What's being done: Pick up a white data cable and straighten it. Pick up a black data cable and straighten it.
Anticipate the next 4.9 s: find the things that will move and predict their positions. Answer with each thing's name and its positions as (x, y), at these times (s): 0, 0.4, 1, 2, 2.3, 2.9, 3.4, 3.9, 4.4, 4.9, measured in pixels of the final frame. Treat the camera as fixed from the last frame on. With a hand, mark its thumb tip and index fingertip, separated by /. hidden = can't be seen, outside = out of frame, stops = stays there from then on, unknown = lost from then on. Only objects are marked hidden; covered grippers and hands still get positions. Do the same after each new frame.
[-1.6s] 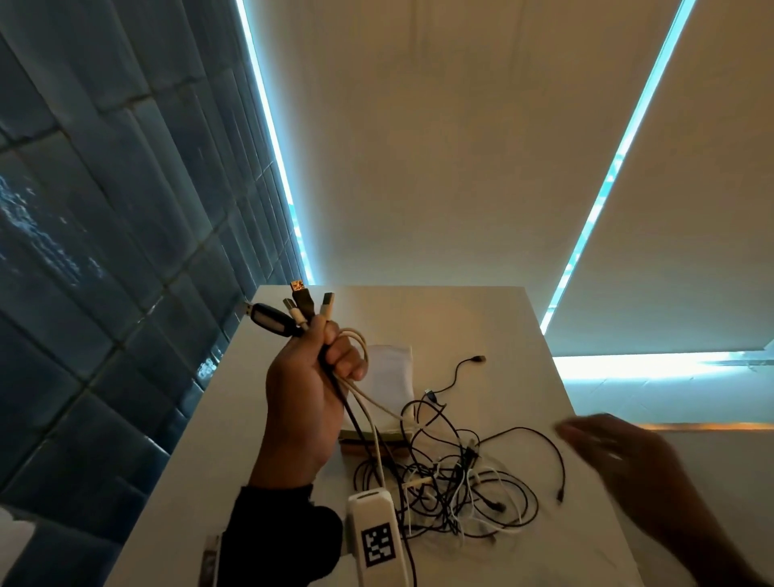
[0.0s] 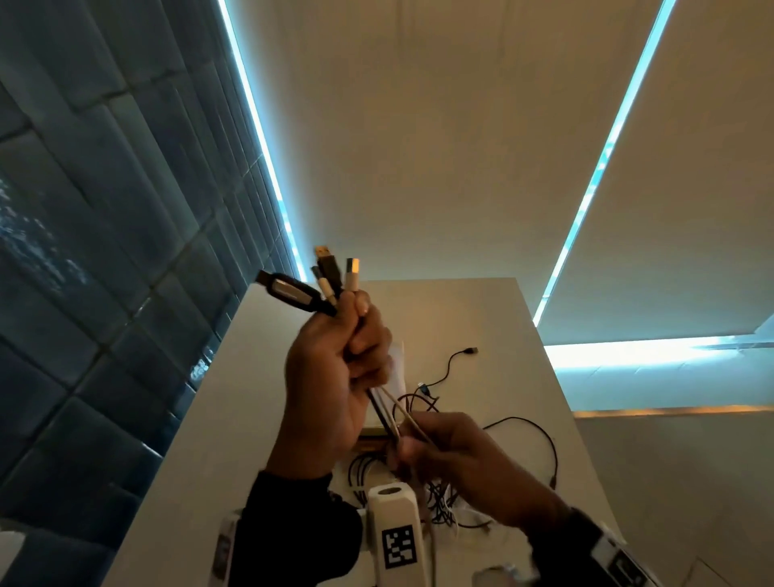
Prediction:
bundle of black and white cables: (369, 390) (301, 371) (313, 392) (337, 408) (345, 413) (353, 401) (351, 398) (307, 393) (289, 407) (293, 395)
white data cable: (409, 419) (468, 464) (381, 437) (386, 450) hidden hidden hidden hidden hidden hidden
black data cable: (463, 478) (463, 478) (463, 478) (461, 399) (438, 377) (380, 398) (379, 414) (365, 402) (373, 358) (343, 398)
left hand: (355, 296)/(364, 315) (255, 283)/(261, 296) (287, 304)/(292, 315) (323, 318)/(336, 335) (342, 329)/(353, 349) (355, 322)/(370, 336) (332, 312)/(351, 346) (285, 303)/(302, 336) (266, 305)/(284, 334) (259, 301)/(273, 328)

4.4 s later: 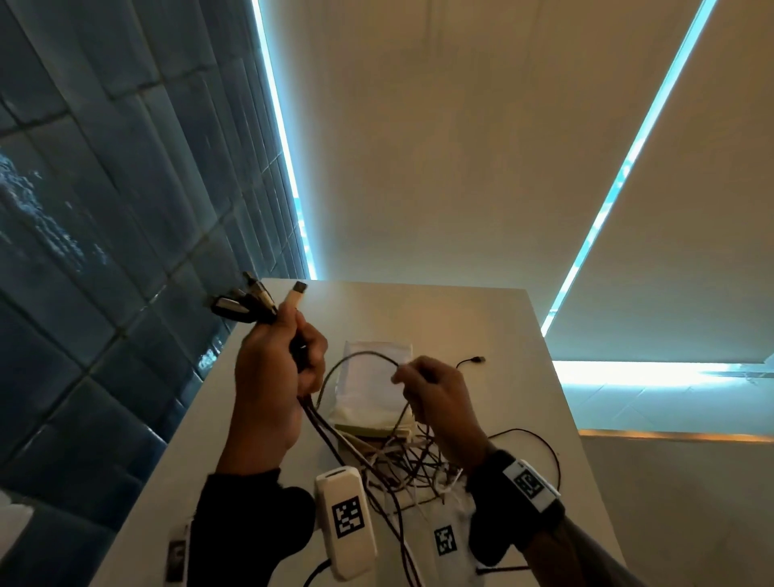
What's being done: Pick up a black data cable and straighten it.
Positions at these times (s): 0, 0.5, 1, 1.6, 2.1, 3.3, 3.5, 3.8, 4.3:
bundle of black and white cables: (306, 402) (312, 390) (260, 380) (296, 402) (303, 381) (305, 403) (323, 402) (309, 390) (272, 391)
black data cable: (387, 359) (357, 397) (363, 406) (367, 338) (350, 400) (377, 351) (344, 379) (360, 402) (351, 407)
left hand: (290, 299)/(306, 329) (283, 295)/(297, 322) (236, 278)/(246, 309) (288, 310)/(298, 335) (283, 303)/(293, 323) (308, 326)/(317, 341) (318, 327)/(341, 319) (292, 313)/(303, 332) (242, 305)/(253, 331)
right hand: (402, 368)/(395, 384) (367, 400)/(363, 421) (390, 416)/(393, 435) (375, 344)/(371, 351) (363, 398)/(354, 416) (386, 362)/(380, 374) (358, 379)/(354, 394) (373, 406)/(375, 429) (388, 421)/(394, 445)

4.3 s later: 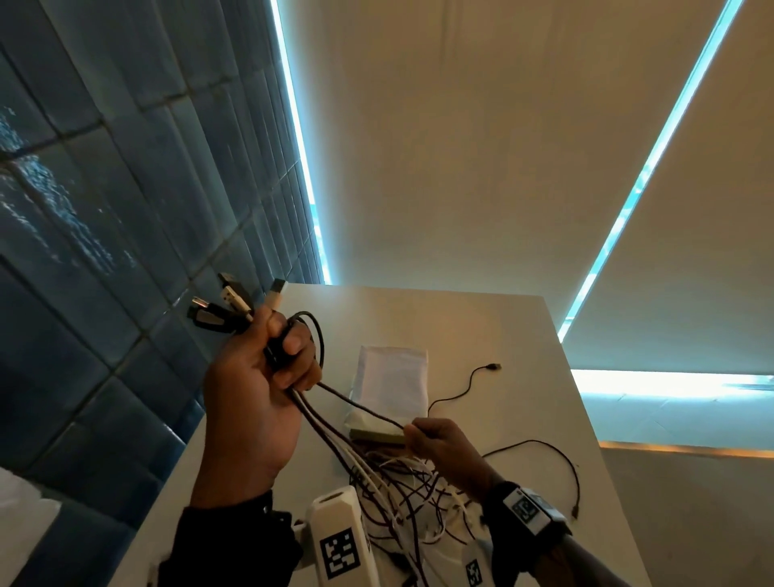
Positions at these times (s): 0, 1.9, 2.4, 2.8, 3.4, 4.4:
bundle of black and white cables: (294, 393) (410, 408) (360, 402) (382, 405) (354, 394) (385, 421)
black data cable: (369, 411) (426, 440) hidden hidden hidden hidden
left hand: (266, 308)/(277, 334) (384, 307)/(406, 345) (325, 309)/(338, 338) (365, 316)/(379, 347) (342, 324)/(352, 352) (397, 337)/(410, 364)
right hand: (404, 426)/(410, 451) (424, 460)/(405, 402) unknown

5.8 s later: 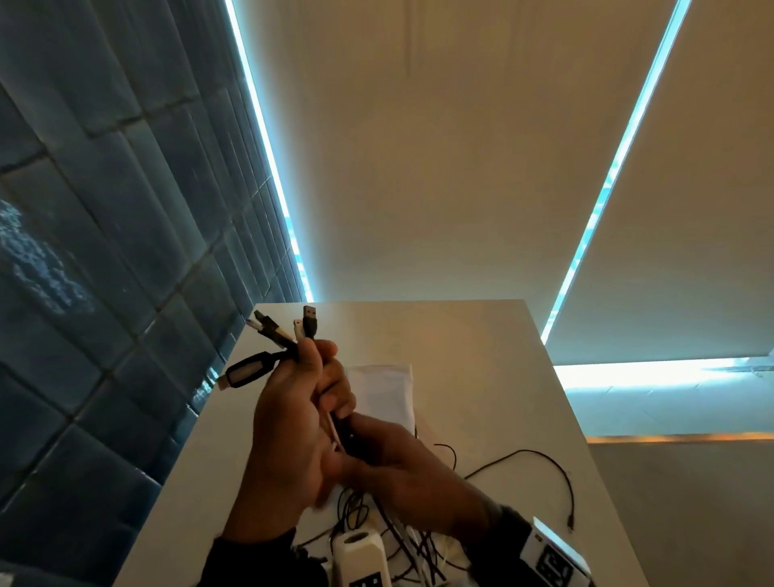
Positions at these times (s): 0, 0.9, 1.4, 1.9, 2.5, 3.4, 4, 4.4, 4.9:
bundle of black and white cables: (339, 426) (293, 428) (330, 438) (375, 464) (342, 424) (312, 442) (286, 442) (292, 446) (304, 430)
thin black data cable: (522, 450) (522, 450) (482, 466) (432, 454) (381, 416) (368, 382) (365, 447) (376, 393) (363, 426)
left hand: (308, 340)/(335, 355) (255, 326)/(269, 347) (319, 336)/(331, 364) (399, 354)/(403, 370) (321, 332)/(342, 360) (298, 349)/(320, 380) (252, 336)/(266, 367) (281, 343)/(295, 372) (265, 330)/(281, 359)
right hand: (331, 450)/(316, 457) (584, 518)/(548, 504) (520, 473)/(521, 482) (399, 376)/(398, 384) (392, 413)/(395, 441) (389, 395)/(389, 416) (406, 455)/(410, 476) (419, 394)/(415, 407) (385, 430)/(383, 456)

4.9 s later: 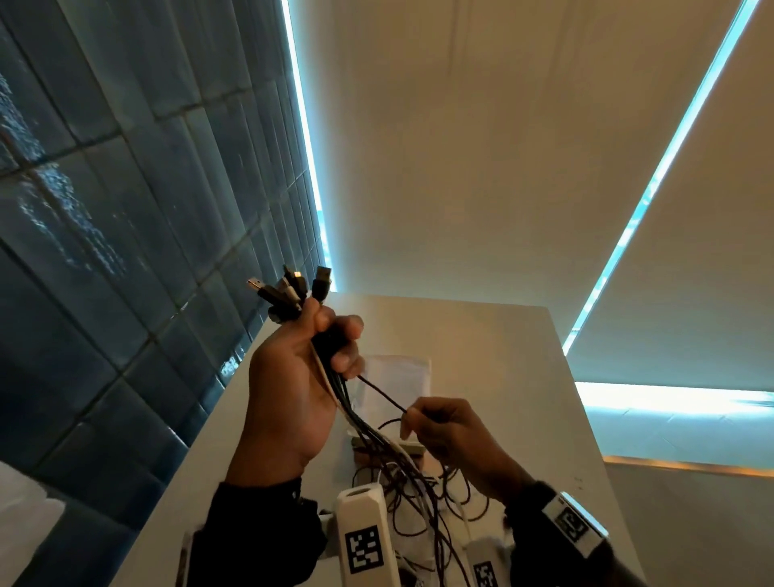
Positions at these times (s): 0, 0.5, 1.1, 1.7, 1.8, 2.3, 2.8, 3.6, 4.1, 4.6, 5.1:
bundle of black and white cables: (339, 393) (311, 392) (347, 409) (359, 383) (356, 384) (338, 394) (355, 404) (341, 397) (329, 403) (370, 403) (331, 392)
thin black data cable: (389, 399) (392, 417) (444, 406) (398, 397) (398, 403) (411, 412) (382, 360) (396, 410) (402, 386) (404, 374) (385, 403)
left hand: (311, 302)/(324, 328) (285, 290)/(297, 324) (346, 322)/(358, 346) (340, 301)/(346, 326) (336, 303)/(340, 328) (329, 315)/(337, 342) (350, 328)/(364, 346) (318, 316)/(322, 340) (322, 327)/(329, 349) (355, 320)/(370, 342) (308, 308)/(312, 334)
right hand: (406, 410)/(403, 433) (434, 437)/(443, 466) (437, 377)/(431, 387) (407, 407)/(413, 429) (412, 417)/(417, 439) (452, 413)/(450, 436) (373, 389)/(375, 400) (427, 426)/(430, 452) (449, 386)/(447, 403) (402, 391)/(398, 405) (418, 419)/(431, 448)

